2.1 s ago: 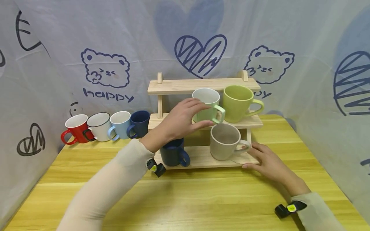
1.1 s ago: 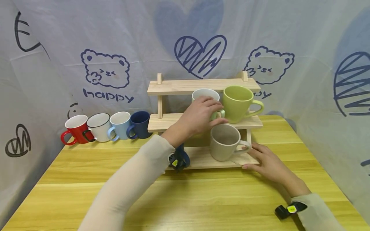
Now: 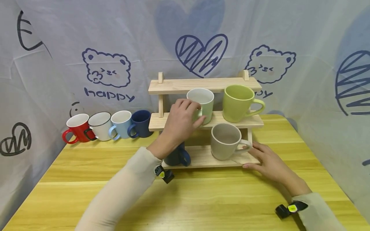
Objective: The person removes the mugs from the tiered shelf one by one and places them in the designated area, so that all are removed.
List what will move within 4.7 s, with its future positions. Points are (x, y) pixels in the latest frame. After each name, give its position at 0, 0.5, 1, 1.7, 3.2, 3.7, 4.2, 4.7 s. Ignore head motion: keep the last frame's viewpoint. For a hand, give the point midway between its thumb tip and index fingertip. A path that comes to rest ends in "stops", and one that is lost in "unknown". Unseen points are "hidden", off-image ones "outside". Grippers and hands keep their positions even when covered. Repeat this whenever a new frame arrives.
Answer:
pale green ribbed mug: (201, 105) (199, 106) (198, 107) (196, 108) (153, 102) (138, 111) (127, 114) (128, 124)
left hand: (200, 113) (191, 114) (185, 115) (181, 109) (135, 103) (119, 109) (108, 117) (112, 127)

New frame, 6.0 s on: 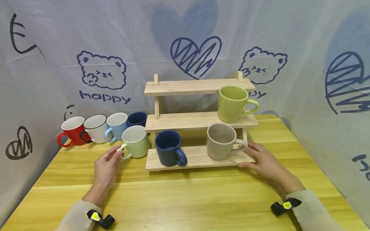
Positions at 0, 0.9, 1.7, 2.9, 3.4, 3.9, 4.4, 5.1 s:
left hand: (124, 145) (123, 148) (123, 137) (170, 118) (193, 114) (216, 110) (235, 107) (257, 106)

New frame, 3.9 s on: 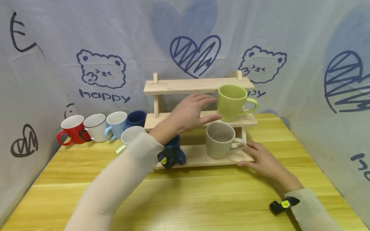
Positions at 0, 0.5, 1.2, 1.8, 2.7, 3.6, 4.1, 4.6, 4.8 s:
large yellow-green mug: (232, 103) (232, 103) (232, 103) (232, 102) (229, 103) (224, 102) (222, 102) stops
left hand: (215, 109) (234, 106) (256, 105) (255, 105) (245, 113) (224, 111) (214, 110) (208, 110) (206, 107)

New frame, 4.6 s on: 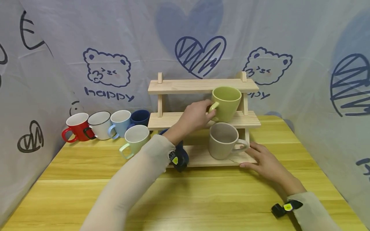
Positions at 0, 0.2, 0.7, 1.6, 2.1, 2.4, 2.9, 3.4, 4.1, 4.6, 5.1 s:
large yellow-green mug: (225, 105) (226, 105) (225, 105) (208, 105) (189, 98) (180, 97) (167, 98) (155, 101) (134, 107) (118, 113) (108, 122)
left hand: (212, 110) (210, 107) (208, 106) (190, 104) (172, 101) (162, 100) (151, 103) (139, 105) (119, 112) (104, 121) (94, 131)

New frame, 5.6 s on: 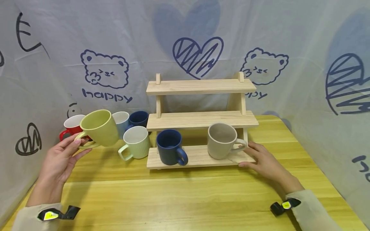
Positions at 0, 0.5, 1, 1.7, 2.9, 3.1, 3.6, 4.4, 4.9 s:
large yellow-green mug: (101, 128) (104, 134) (108, 141) (112, 142) stops
left hand: (87, 136) (91, 141) (95, 147) (100, 150) (98, 141) (107, 140) (132, 142) (165, 149) (178, 154)

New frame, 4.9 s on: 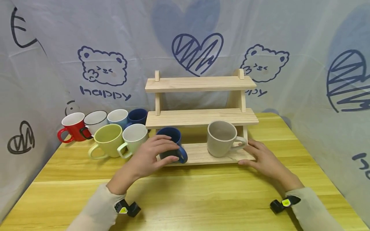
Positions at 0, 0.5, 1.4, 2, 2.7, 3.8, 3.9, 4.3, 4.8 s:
left hand: (177, 153) (184, 154) (175, 162) (169, 160) (163, 159) (151, 152) stops

